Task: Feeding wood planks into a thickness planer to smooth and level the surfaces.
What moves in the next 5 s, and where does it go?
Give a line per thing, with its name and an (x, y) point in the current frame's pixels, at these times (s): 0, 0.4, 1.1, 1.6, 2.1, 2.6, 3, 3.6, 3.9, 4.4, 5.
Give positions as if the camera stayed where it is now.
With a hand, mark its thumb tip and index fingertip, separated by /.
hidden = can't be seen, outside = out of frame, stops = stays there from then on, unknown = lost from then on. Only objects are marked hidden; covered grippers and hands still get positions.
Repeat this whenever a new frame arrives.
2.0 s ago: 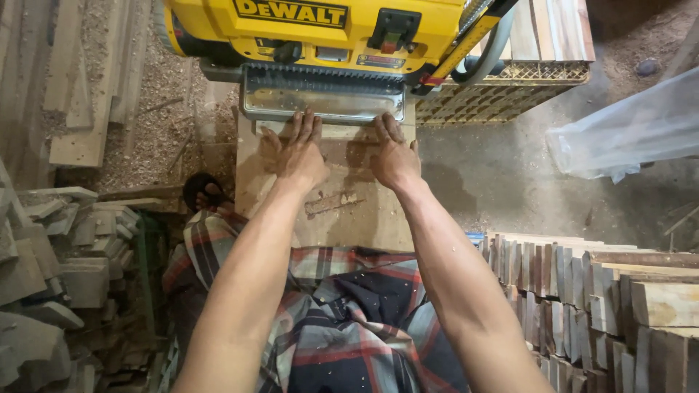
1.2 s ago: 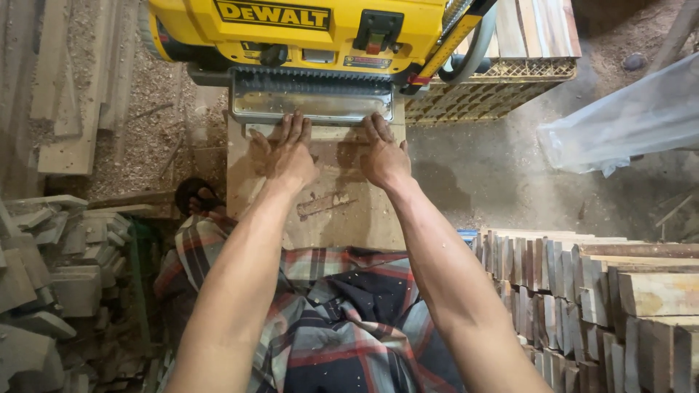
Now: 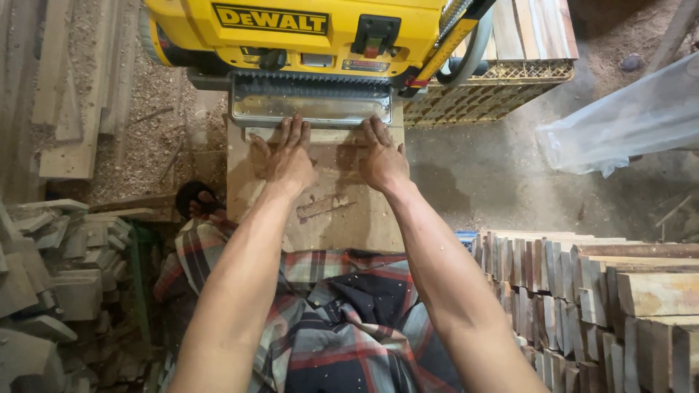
narrow dark brown plank: hidden outside outside outside outside outside (449, 179) (339, 157) (339, 151) (340, 118) (339, 105)
left hand: (313, 168)/(306, 122) (330, 161)/(312, 125) outside outside outside outside (445, 262)/(422, 223) (342, 223)/(326, 197) (343, 225)/(325, 191) (338, 172)/(330, 141) (333, 141)/(323, 114)
right hand: (362, 162)/(366, 122) (401, 176)/(408, 140) outside outside outside outside (457, 262)/(466, 222) (351, 230)/(363, 202) (350, 222)/(362, 194) (349, 168)/(353, 146) (353, 145)/(360, 118)

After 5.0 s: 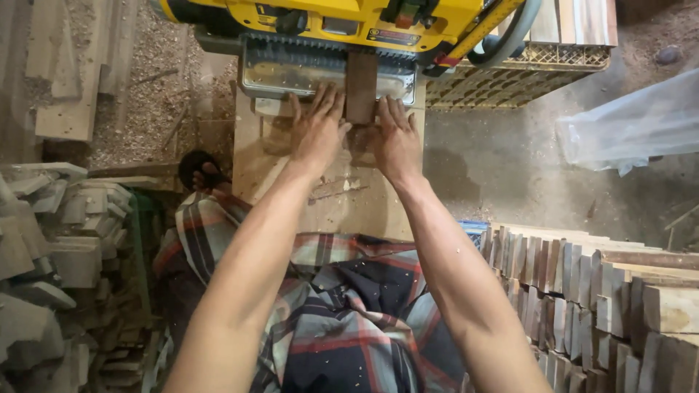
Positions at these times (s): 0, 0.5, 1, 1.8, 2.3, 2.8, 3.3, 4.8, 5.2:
narrow dark brown plank: (362, 85) (365, 66) (365, 66) hidden hidden hidden hidden hidden hidden
wide pale yellowish plank: (679, 362) (679, 362) (679, 362) (679, 362) (679, 362) (679, 362) (679, 362) (679, 362) outside
left hand: (351, 124)/(342, 93) (346, 135)/(336, 93) (329, 136)/(335, 92) (337, 147)/(334, 94) (340, 149)/(334, 94) (339, 148)/(334, 93) (337, 147)/(334, 93) outside outside
right hand: (372, 130)/(382, 101) (372, 132)/(383, 97) (375, 139)/(383, 98) (383, 142)/(383, 98) (377, 145)/(381, 100) (374, 146)/(379, 98) (377, 143)/(382, 101) outside outside

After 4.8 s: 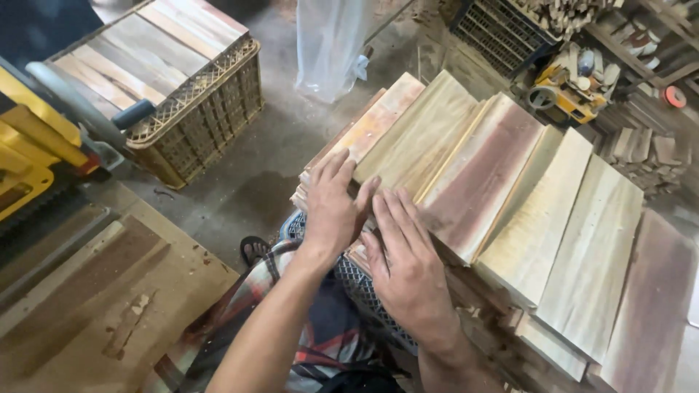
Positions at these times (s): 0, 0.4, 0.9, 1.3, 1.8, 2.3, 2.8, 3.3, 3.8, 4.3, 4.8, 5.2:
wide pale yellowish plank: (421, 136) (420, 129) (403, 136) (323, 130) (113, 251) (86, 277) (69, 313) (79, 314) (72, 312) (37, 289) (16, 275) outside
left hand: (376, 179)/(355, 159) (385, 166)/(365, 162) (352, 157)/(342, 150) (287, 208)/(272, 193) (126, 315)/(109, 316) (125, 326)/(93, 325) (109, 326)/(103, 317) (108, 338)/(92, 327) (148, 360)/(103, 343) (120, 330)/(75, 311) (82, 299)/(46, 286) (67, 295)/(8, 288)
right hand: (364, 237)/(375, 196) (385, 235)/(403, 190) (363, 225)/(391, 178) (338, 232)/(357, 186) (166, 303)/(160, 270) (146, 319)/(145, 283) (106, 390)/(73, 389) (151, 349)/(133, 317) (164, 335)/(150, 309) (134, 307)/(117, 284) (101, 280)/(90, 255) (106, 264)/(77, 222)

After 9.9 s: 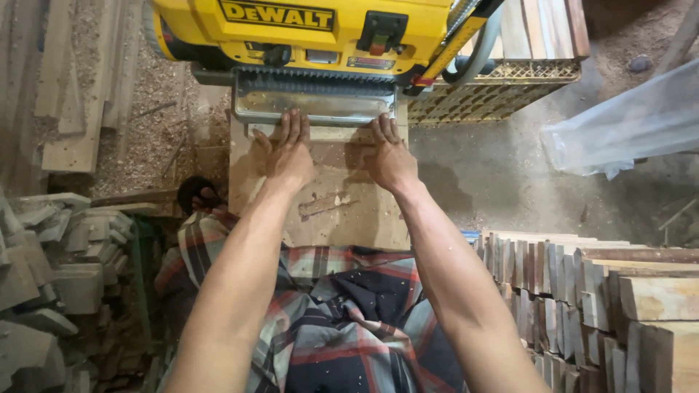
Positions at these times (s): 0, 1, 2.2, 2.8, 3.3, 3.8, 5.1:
wide orange-tan plank: (673, 354) (673, 354) (671, 321) (566, 242) (387, 191) (360, 183) (334, 185)
left hand: (326, 161)/(302, 115) (632, 322)/(641, 291) (625, 351)/(620, 315) (507, 305)/(491, 268) (375, 247)/(348, 229) (343, 232)/(329, 216) (332, 237)/(312, 193)
right hand: (365, 160)/(374, 120) (605, 364)/(657, 355) outside/(665, 385) (537, 332)/(544, 303) (399, 250)/(392, 228) (371, 221)/(377, 203) (352, 235)/(365, 214)

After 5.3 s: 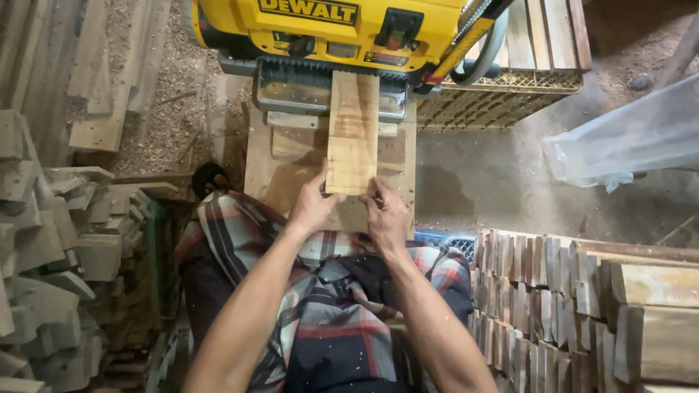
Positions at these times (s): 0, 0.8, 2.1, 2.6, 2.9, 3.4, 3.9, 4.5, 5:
wide orange-tan plank: (353, 133) (354, 80) (354, 80) hidden hidden hidden hidden hidden hidden
left hand: (344, 198)/(326, 160) (337, 148)/(319, 106) (320, 144)/(316, 107) (320, 144)/(317, 107) (322, 141)/(317, 106) (320, 144)/(317, 107) (328, 143)/(318, 105) (311, 150)/(317, 108) (329, 139)/(316, 108)
right hand: (363, 195)/(376, 177) (370, 151)/(390, 116) (373, 152)/(389, 112) (376, 152)/(389, 113) (376, 154)/(389, 112) (376, 153)/(389, 112) (375, 150)/(389, 113) (379, 149)/(389, 116) (379, 157)/(385, 123)

